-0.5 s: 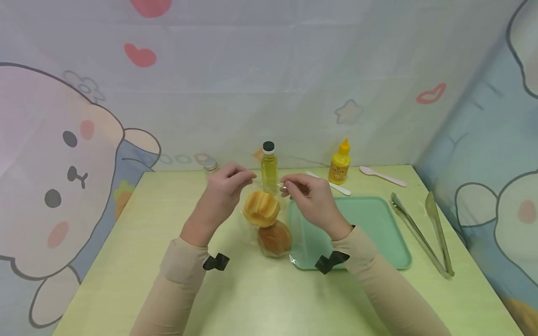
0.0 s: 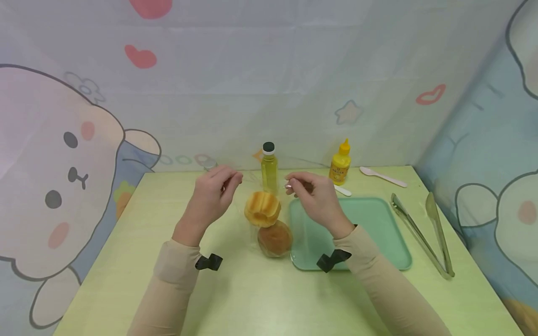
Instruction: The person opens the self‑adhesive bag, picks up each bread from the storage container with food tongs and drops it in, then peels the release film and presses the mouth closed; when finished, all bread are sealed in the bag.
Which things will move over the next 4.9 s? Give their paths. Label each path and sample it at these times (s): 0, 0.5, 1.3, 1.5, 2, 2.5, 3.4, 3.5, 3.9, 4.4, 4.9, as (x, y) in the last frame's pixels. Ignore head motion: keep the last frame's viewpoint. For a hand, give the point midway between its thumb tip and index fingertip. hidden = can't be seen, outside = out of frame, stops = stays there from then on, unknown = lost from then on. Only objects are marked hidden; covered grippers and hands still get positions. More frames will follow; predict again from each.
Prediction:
clear plastic bag with two breads: (270, 220) (272, 221) (272, 221) (272, 220) (271, 221) (272, 220) (272, 219) (269, 216) (263, 213) (256, 216) (263, 214)
thin clear release film strip: (241, 183) (227, 182) (194, 185) (198, 187) (188, 199) (194, 206) stops
left hand: (241, 180) (216, 179) (172, 179) (170, 185) (170, 193) (193, 195) (241, 179) (237, 179) (234, 180) (230, 176) (234, 187)
right hand: (284, 180) (290, 178) (292, 177) (292, 177) (288, 181) (287, 183) (299, 180) (302, 178) (299, 175) (291, 180) (294, 181)

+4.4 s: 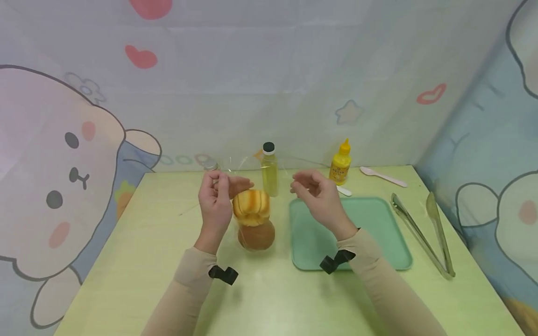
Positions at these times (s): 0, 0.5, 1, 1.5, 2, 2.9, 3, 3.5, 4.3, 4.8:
clear plastic bag with two breads: (256, 216) (263, 214) (262, 220) (264, 218) (260, 220) (257, 224) (260, 227) (267, 232) (258, 236) (259, 246)
left hand: (230, 176) (234, 187) (230, 186) (229, 190) (234, 192) (240, 185) (245, 187) (258, 190) (231, 187) (229, 190)
right hand: (291, 180) (294, 180) (298, 182) (305, 186) (301, 191) (280, 184) (271, 186) (261, 200) (283, 197) (284, 195)

